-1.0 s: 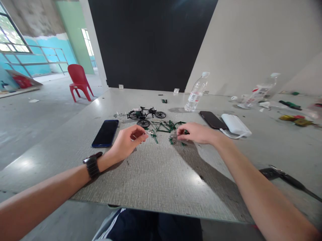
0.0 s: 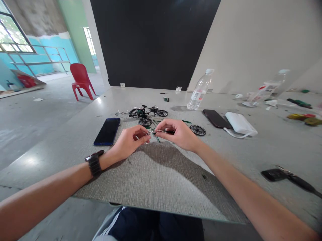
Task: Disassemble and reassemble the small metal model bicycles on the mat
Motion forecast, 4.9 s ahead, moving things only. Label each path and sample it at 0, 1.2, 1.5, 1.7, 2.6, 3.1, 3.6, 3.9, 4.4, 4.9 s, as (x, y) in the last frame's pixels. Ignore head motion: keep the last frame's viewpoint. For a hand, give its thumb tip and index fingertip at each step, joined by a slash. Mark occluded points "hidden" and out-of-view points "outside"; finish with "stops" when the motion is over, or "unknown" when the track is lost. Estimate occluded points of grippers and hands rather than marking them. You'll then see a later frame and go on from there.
small black screwdriver: (167, 132) (167, 131) (166, 132) (166, 132) (164, 135) (179, 123) (189, 125) (185, 127) hidden hidden
right hand: (155, 134)/(157, 133) (155, 132)/(156, 132) (155, 135)/(155, 133) (155, 136)/(153, 131) (155, 138)/(151, 136) (167, 123)/(163, 121) (184, 127)/(180, 126) (179, 129)/(176, 127) (176, 124)/(164, 121) (180, 123)/(173, 124)

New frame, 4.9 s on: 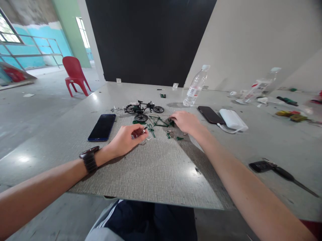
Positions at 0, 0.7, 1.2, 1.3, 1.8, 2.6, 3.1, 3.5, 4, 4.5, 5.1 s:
small black screwdriver: hidden hidden hidden hidden hidden hidden (175, 116) (162, 123) (161, 126) (160, 131) (159, 132)
left hand: (148, 135)/(146, 136) (148, 135)/(146, 136) (149, 135)/(146, 136) (149, 135)/(146, 136) (149, 135)/(146, 137) (148, 135)/(146, 136) (147, 133)/(145, 130) (147, 133)/(144, 131) (147, 133)/(143, 131) stops
right hand: (176, 119)/(169, 120) (176, 119)/(174, 119) (176, 120)/(175, 121) (177, 120)/(176, 121) (179, 119)/(175, 119) (176, 120)/(171, 122) (169, 115)/(164, 112) (150, 126)/(150, 127) (149, 126)/(148, 128) (147, 130)/(145, 126) (148, 128)/(145, 126)

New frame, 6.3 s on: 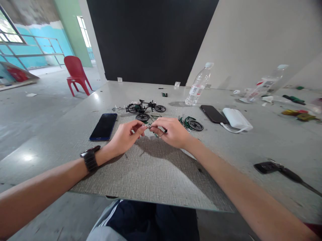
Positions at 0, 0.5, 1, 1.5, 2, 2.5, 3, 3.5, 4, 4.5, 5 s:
black model bicycle: (140, 106) (140, 106) (140, 106) (140, 106) (144, 105) (149, 105) (142, 136) (138, 147) (148, 139) (149, 143) (149, 144)
silver model handlebar: (147, 126) (146, 125) (147, 124) (149, 126) (158, 117) (165, 114) (167, 110) (152, 125) (152, 123) (150, 127) (152, 129)
small black screwdriver: (163, 131) (162, 129) (163, 130) (162, 131) (170, 124) (175, 120) (180, 117) (167, 125) stops
left hand: (147, 127)/(146, 130) (143, 123)/(142, 131) (148, 132)/(146, 132) (148, 128)/(147, 128) (149, 105)/(146, 102) (154, 104)/(150, 107) (161, 134)/(153, 138) (157, 150)/(148, 147) (152, 140)/(143, 140) (152, 142)/(145, 142) (153, 144)/(144, 144)
right hand: (150, 128)/(151, 132) (150, 126)/(147, 128) (150, 127)/(149, 119) (152, 126)/(148, 125) (162, 119)/(160, 118) (167, 115)/(166, 114) (166, 112)/(166, 110) (152, 127)/(149, 125) (153, 124)/(152, 125) (151, 129)/(149, 128) (153, 130)/(151, 129)

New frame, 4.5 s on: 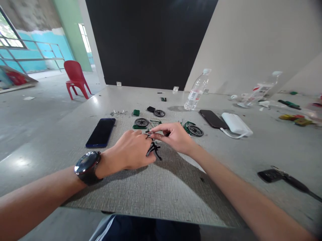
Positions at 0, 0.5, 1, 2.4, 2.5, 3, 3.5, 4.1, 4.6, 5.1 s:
black model bicycle: (148, 150) (148, 151) (148, 151) (149, 145) (149, 145) (149, 146) (148, 143) (144, 140) (134, 135) (141, 138)
silver model handlebar: (149, 134) (151, 135) (151, 134) (154, 129) (154, 129) (153, 130) (152, 128) (148, 123) (141, 113) (143, 119)
small black screwdriver: (165, 133) (167, 134) (166, 135) (168, 132) (168, 132) (168, 133) (171, 129) (178, 123) (179, 121) (176, 124)
left hand: (152, 149)/(144, 149) (152, 151)/(143, 152) (152, 151)/(144, 150) (153, 148)/(145, 144) (152, 148)/(145, 144) (153, 149)/(146, 146) (152, 147)/(144, 145) (155, 140)/(150, 123) (148, 119)/(145, 120) (149, 128)/(142, 131)
right hand: (150, 136)/(148, 134) (153, 137)/(150, 135) (153, 143)/(150, 136) (153, 138)/(151, 131) (153, 138)/(151, 132) (153, 137)/(150, 132) (156, 133)/(152, 123) (168, 121)/(169, 120) (171, 117)/(171, 124) (168, 122)/(168, 125)

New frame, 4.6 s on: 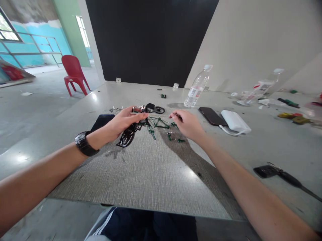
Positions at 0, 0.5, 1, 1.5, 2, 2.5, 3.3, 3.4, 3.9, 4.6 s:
black model bicycle: (133, 130) (140, 134) (140, 133) (139, 137) (132, 139) (129, 138) (129, 135) (130, 134) (129, 134) (122, 127)
silver model handlebar: (141, 108) (142, 114) (143, 114) (140, 117) (131, 119) (127, 118) (123, 116) (122, 116) (122, 115) (116, 107)
black spoked model wheel: (141, 118) (141, 118) (141, 118) (141, 118) (141, 118) (141, 118) (145, 113) (149, 112) (151, 112) (144, 111)
small black screwdriver: (179, 117) (175, 120) (173, 121) (166, 124) (173, 113) (171, 110) hidden hidden hidden hidden
left hand: (148, 115)/(145, 116) (149, 124)/(141, 127) (151, 124)/(148, 125) (153, 125)/(150, 129) (145, 125)/(144, 130) (142, 123)/(140, 127) (139, 119)/(138, 124) (138, 118)/(138, 123) (138, 118)/(137, 122) (135, 111)/(134, 113)
right hand: (171, 114)/(171, 121) (168, 118)/(167, 122) (163, 119)/(162, 123) (155, 123)/(158, 129) (167, 110)/(164, 114) (163, 109)/(162, 110) (143, 117)/(143, 113) (145, 113)/(148, 114) (145, 110)/(147, 111) (141, 107)/(142, 113)

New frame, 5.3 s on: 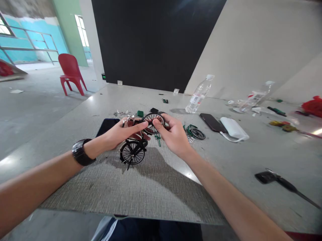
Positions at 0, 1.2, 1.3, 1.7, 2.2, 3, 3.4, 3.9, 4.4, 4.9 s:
right hand: (152, 119)/(156, 127) (154, 118)/(151, 119) (153, 119)/(151, 117) (152, 120)/(151, 117) (152, 121)/(149, 123) (154, 120)/(152, 121) (151, 121)/(150, 122) (168, 121)/(168, 125) (176, 126)/(174, 125) (176, 126)/(174, 127)

